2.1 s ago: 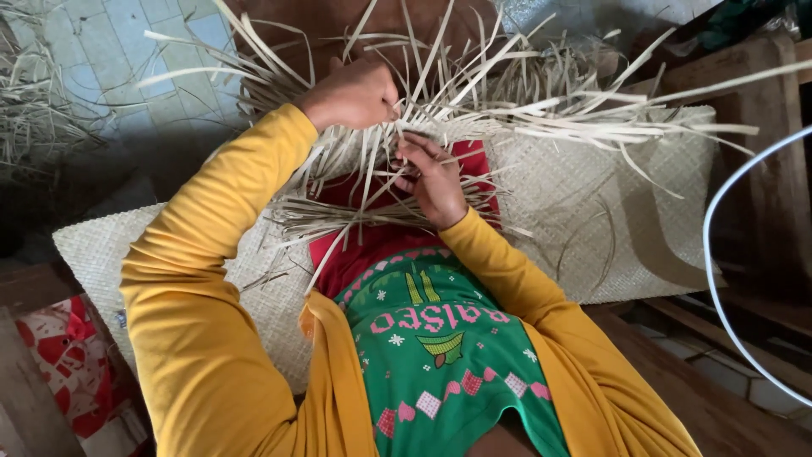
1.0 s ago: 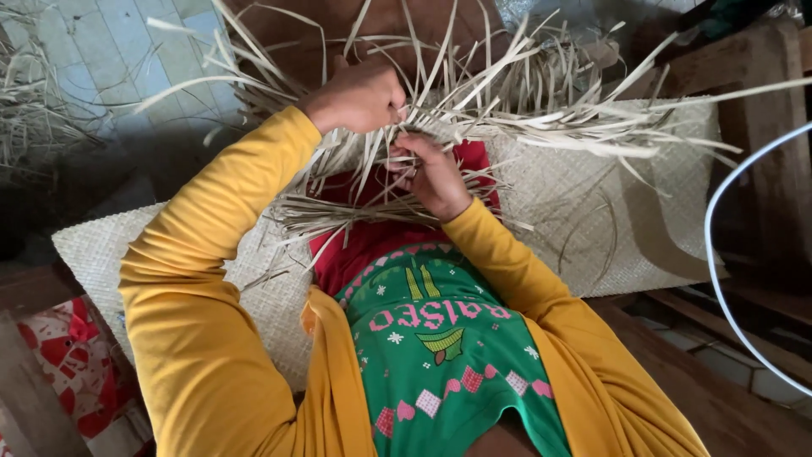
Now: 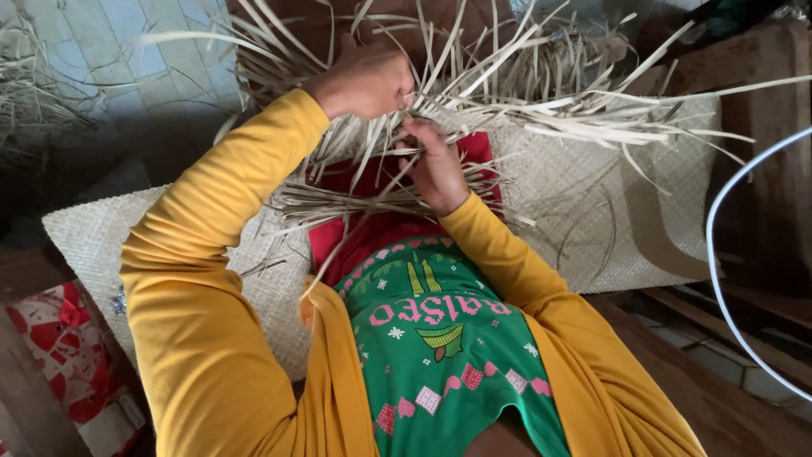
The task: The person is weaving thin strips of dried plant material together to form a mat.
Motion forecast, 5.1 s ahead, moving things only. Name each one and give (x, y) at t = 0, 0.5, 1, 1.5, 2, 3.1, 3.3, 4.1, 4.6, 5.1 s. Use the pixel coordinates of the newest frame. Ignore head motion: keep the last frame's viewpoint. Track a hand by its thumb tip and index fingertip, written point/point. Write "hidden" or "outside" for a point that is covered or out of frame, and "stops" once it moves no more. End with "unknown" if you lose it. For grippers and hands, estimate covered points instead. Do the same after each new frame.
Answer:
left hand: (400, 98)/(399, 105) (399, 98)/(387, 110) (385, 113)/(380, 112) (389, 99)/(374, 113) (389, 100)/(373, 111) (392, 104)/(382, 105) (390, 101)/(383, 105) (386, 94)/(368, 103) (385, 92)/(378, 101) (398, 101)/(375, 105)
right hand: (413, 125)/(409, 122) (403, 136)/(400, 134) (437, 96)/(421, 101) (417, 107)/(417, 95) (402, 114)/(410, 104) (418, 111)/(409, 102) (411, 107)/(410, 103) (398, 137)/(402, 129) (402, 158)/(411, 143) (403, 132)/(398, 122)

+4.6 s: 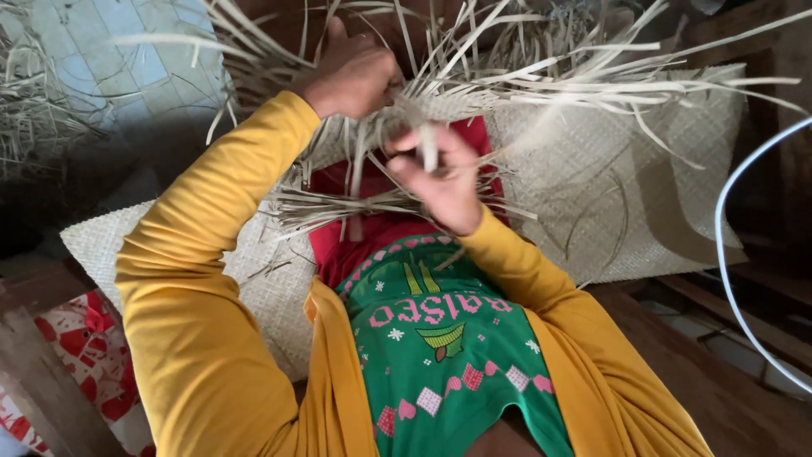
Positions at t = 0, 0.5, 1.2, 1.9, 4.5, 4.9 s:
partly woven straw mat with loose strip ends: (416, 107) (423, 107) (423, 109) (425, 112) (436, 113) (434, 115)
left hand: (380, 90)/(374, 100) (395, 98)/(372, 104) (398, 103)/(379, 115) (394, 105)/(376, 110) (435, 68)/(424, 82) (401, 59)/(392, 64)
right hand: (398, 158)/(405, 143) (401, 130)/(396, 120) (410, 121)/(400, 123) (421, 105)/(423, 98) (366, 164)/(348, 151) (366, 157)/(348, 148)

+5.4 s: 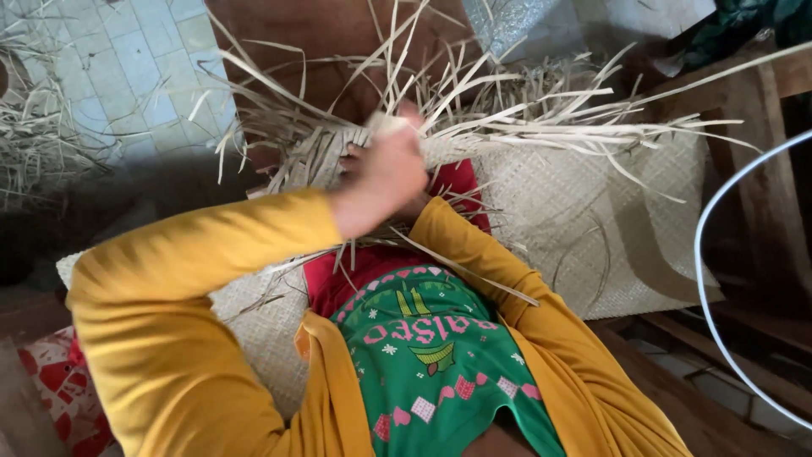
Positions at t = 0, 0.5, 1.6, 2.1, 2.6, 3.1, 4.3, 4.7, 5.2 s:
partly woven straw mat with loose strip ends: (419, 147) (415, 148) (405, 141) (403, 143) (406, 138) (403, 142) stops
left hand: (370, 175)/(375, 128) (365, 120)/(371, 106) (340, 119)/(345, 129) (341, 121)/(347, 126) (353, 119)/(355, 130) (359, 118)/(354, 132) (365, 123)/(350, 139) (361, 118)/(360, 138) (368, 124)/(370, 129)
right hand: (363, 193)/(357, 184) (360, 186)/(344, 177) (393, 130)/(386, 123) (378, 112)/(378, 101) (372, 150)/(367, 144) (393, 142)/(382, 128) (465, 83)/(428, 98) (381, 144)/(381, 134) (402, 108)/(399, 98)

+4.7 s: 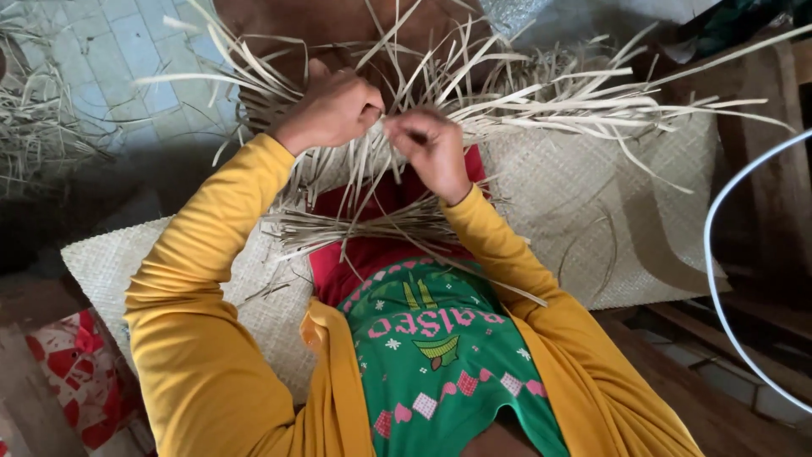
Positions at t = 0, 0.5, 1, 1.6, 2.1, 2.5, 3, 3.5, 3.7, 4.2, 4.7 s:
left hand: (367, 109)/(366, 130) (374, 115)/(376, 121) (372, 107)/(371, 122) (371, 110)/(361, 126) (377, 120)/(363, 131) (379, 115)/(378, 121) (380, 110)/(367, 123) (383, 114)/(369, 122) (381, 105)/(371, 119) (381, 108)/(378, 114) (383, 116)/(371, 117)
right hand: (387, 136)/(388, 126) (410, 100)/(407, 89) (386, 141)/(382, 132) (391, 153)/(380, 142) (402, 119)/(400, 109) (410, 111)/(410, 86) (402, 111)/(412, 79) (407, 112)/(419, 72) (404, 115)/(410, 102) (398, 106)/(407, 100) (380, 151)/(374, 142)

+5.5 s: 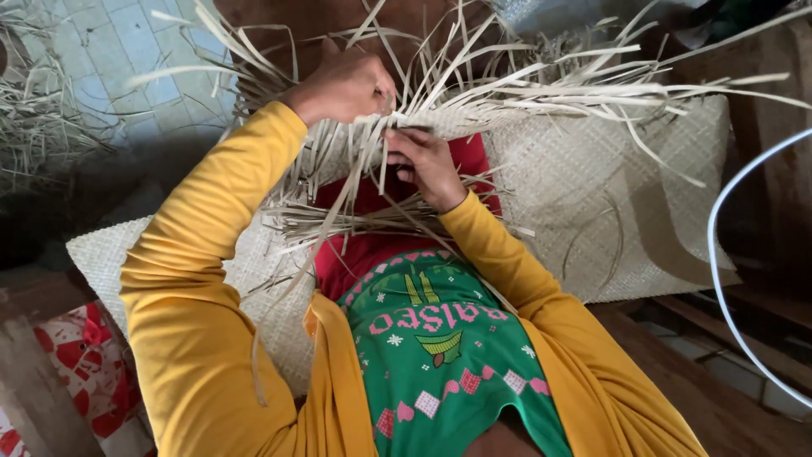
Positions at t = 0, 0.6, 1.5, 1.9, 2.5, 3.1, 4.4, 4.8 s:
left hand: (381, 99)/(379, 112) (391, 111)/(386, 114) (383, 107)/(390, 113) (383, 107)/(385, 114) (386, 107)/(386, 114) (390, 109)/(387, 114) (385, 116)/(381, 123) (392, 109)/(374, 115)
right hand: (393, 138)/(386, 134) (401, 148)/(393, 138) (412, 133)/(387, 139) (413, 141)/(385, 163) (411, 131)/(388, 137) (407, 144)/(405, 132) (421, 107)/(413, 112) (508, 79)/(450, 110)

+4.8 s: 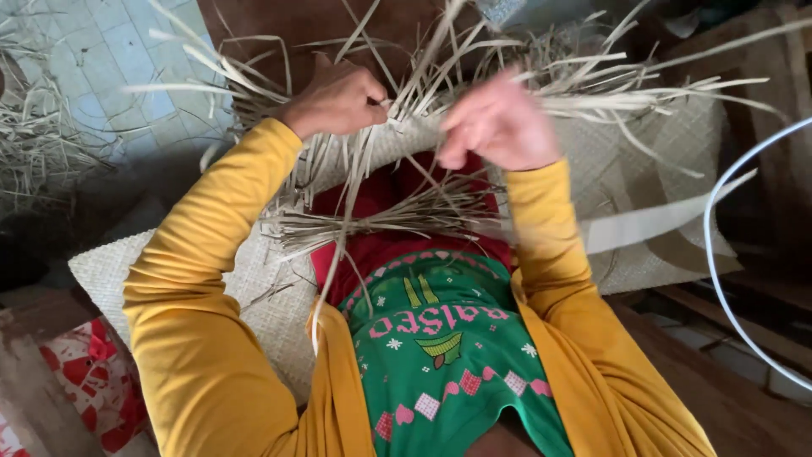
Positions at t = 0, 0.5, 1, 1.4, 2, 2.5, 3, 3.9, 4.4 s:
left hand: (386, 114)/(368, 120) (386, 113)/(379, 121) (384, 108)/(376, 117) (383, 114)/(368, 118) (388, 121)/(375, 127) (385, 123)/(367, 126) (389, 119)/(367, 124) (391, 108)/(378, 109) (410, 88)/(400, 72)
right hand: (497, 81)/(441, 114) (409, 117)/(404, 114) (408, 122)/(405, 114) (400, 144)/(394, 132) (412, 131)/(402, 134) (421, 117)/(415, 112) (415, 118)/(415, 119) (397, 161)/(388, 127) (380, 143)/(368, 130)

